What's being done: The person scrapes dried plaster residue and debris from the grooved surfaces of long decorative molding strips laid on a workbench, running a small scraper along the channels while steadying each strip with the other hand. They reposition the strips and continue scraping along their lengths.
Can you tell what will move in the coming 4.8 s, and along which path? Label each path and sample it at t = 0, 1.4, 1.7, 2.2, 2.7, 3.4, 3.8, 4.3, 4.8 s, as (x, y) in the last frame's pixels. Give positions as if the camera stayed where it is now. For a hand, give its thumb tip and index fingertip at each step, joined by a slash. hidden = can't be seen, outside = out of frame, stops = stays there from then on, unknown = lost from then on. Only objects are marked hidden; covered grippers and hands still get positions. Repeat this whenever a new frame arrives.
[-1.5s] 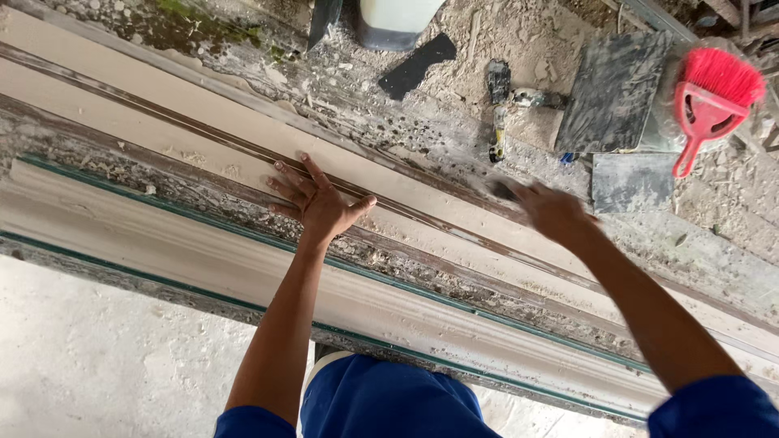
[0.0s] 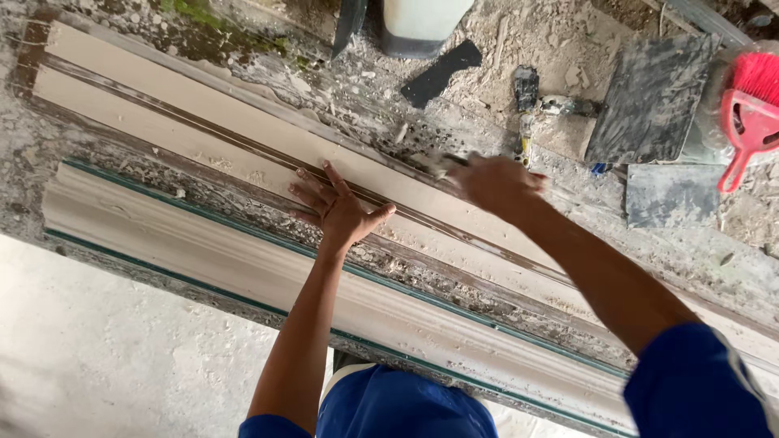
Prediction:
small brush-like scraper with red-tipped handle: (472, 168) (438, 143) (578, 218) (517, 195) (470, 224) (594, 251) (521, 237) (421, 180) (490, 201)
left hand: (393, 208)/(321, 164) (389, 211)/(320, 167) (390, 213)/(318, 168) (382, 212)/(310, 166) (389, 212)/(317, 163) (407, 229)/(344, 184) (281, 166)/(215, 127) (273, 161)/(197, 116) (276, 161)/(198, 115)
right hand: (466, 176)/(439, 159) (442, 153)/(417, 141) (561, 219)/(546, 201) (510, 198)/(505, 178) (470, 208)/(464, 201) (555, 221)/(559, 214) (490, 229)/(497, 216) (394, 178)/(399, 164) (460, 197)/(462, 178)

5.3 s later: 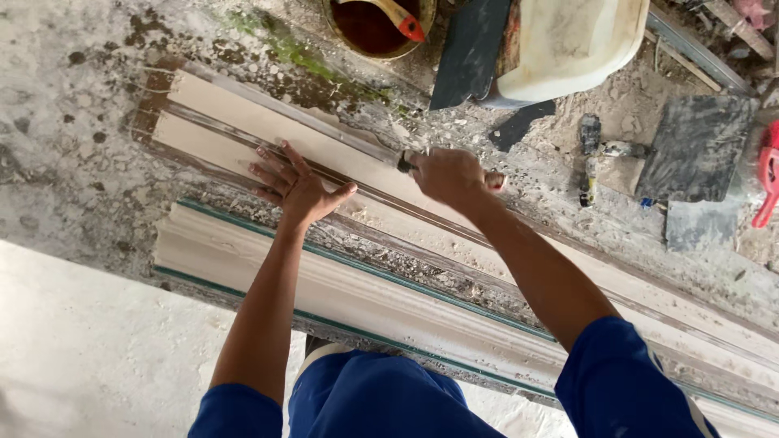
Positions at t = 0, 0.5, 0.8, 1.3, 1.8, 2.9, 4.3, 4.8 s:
small brush-like scraper with red-tipped handle: (436, 168) (497, 206) (422, 159) (532, 215) (432, 141) (458, 193) (365, 117) (510, 206)
left hand: (354, 189)/(279, 147) (355, 190)/(280, 147) (354, 187)/(278, 145) (355, 191)/(279, 148) (353, 190)/(278, 148) (351, 191)/(277, 147) (273, 148)/(197, 95) (241, 139)/(162, 102)
right hand: (418, 172)/(419, 155) (479, 208)/(480, 192) (411, 162)/(410, 148) (511, 215)/(509, 206) (428, 150)/(425, 143) (441, 194)/(440, 183) (342, 114)/(345, 108) (504, 210)/(499, 192)

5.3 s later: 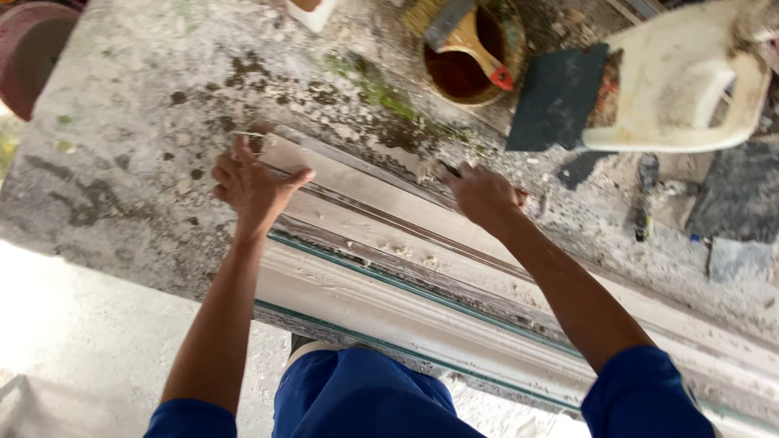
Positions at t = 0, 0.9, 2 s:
small brush-like scraper with red-tipped handle: (467, 181) (308, 86) (401, 96)
long brown mold with two flat plaster strips: (511, 270) (379, 229) (379, 229)
left hand: (309, 175)/(238, 139) (327, 169)/(261, 136) (337, 175)/(273, 142)
right hand: (457, 196)/(445, 174) (314, 96)/(297, 86) (391, 102)/(395, 91)

